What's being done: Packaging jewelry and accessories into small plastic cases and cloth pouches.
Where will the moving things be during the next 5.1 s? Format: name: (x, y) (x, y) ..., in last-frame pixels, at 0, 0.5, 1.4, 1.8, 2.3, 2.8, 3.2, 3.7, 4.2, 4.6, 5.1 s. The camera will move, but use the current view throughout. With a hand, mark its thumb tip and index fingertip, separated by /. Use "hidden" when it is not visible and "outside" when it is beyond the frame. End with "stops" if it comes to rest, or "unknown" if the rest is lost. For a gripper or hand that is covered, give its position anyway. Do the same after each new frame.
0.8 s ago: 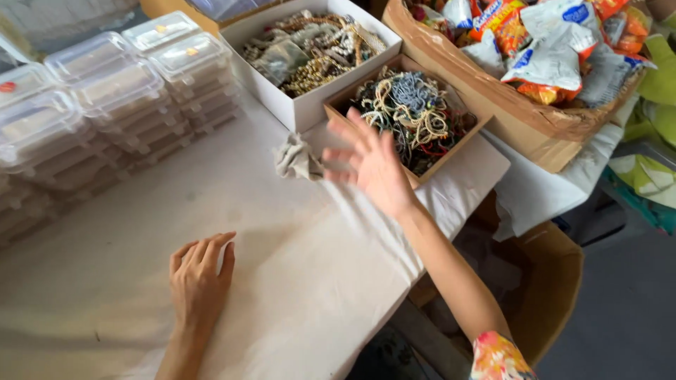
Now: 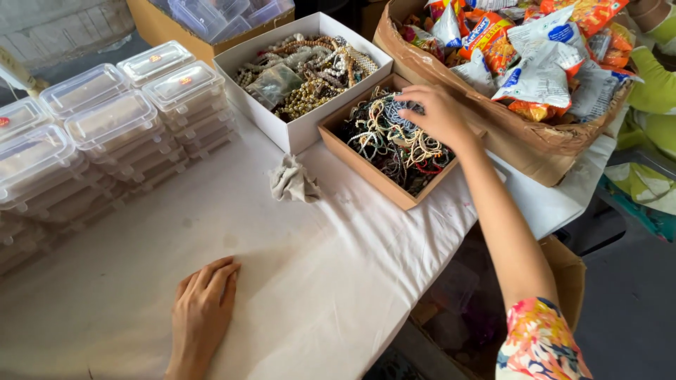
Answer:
gold bead necklace: hidden hidden hidden hidden hidden hidden hidden hidden (399, 83) (412, 81) (383, 109)
blue-grey bead strand: (398, 112) (407, 166) (412, 167) stops
right hand: (399, 114)/(396, 97) (396, 167)/(410, 152) (396, 147)/(409, 137) (370, 123)/(375, 115) (385, 134)/(398, 132) (363, 130)/(376, 129) (369, 115)/(373, 109) (367, 115)/(369, 113) (417, 72)/(410, 80) (437, 71)/(427, 68) (416, 75)/(413, 70)

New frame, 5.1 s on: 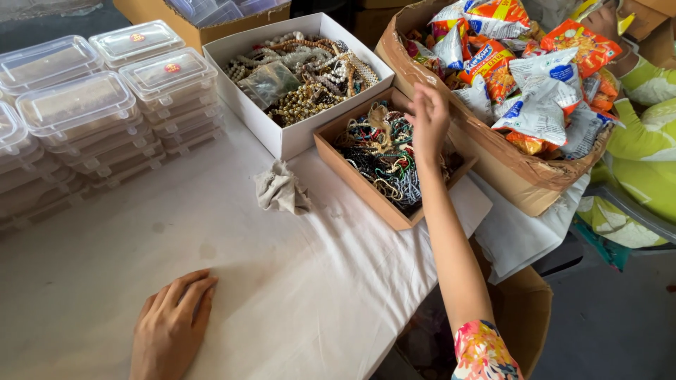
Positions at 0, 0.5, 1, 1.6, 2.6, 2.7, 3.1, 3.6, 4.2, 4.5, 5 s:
gold bead necklace: (380, 122) (378, 123) (376, 123) (305, 125) (219, 253) (221, 253) (225, 249) (221, 250) (187, 271) (187, 248) (205, 247)
crumpled grey cloth pouch: (281, 190) (281, 190) (281, 190) (281, 190) (281, 190) (281, 190) (281, 190) (264, 197) (222, 247) stops
left hand: (210, 291)/(211, 279) (210, 291)/(209, 279) (208, 290)/(207, 280) (212, 288)/(202, 266) (204, 294)/(187, 278) (202, 294)/(188, 278) (195, 293)/(192, 277) (188, 290)/(184, 274) (155, 288)/(145, 279) (130, 281)/(100, 270) (125, 282)/(102, 275)
right hand: (418, 92)/(415, 86) (356, 142)/(358, 136) (387, 98)/(388, 95) (286, 52)/(287, 45) (264, 183)/(269, 166) (283, 172)/(294, 157) (302, 166)/(310, 151) (252, 207)/(250, 177) (219, 267)/(222, 252) (239, 208)/(233, 192) (267, 182)/(267, 172)

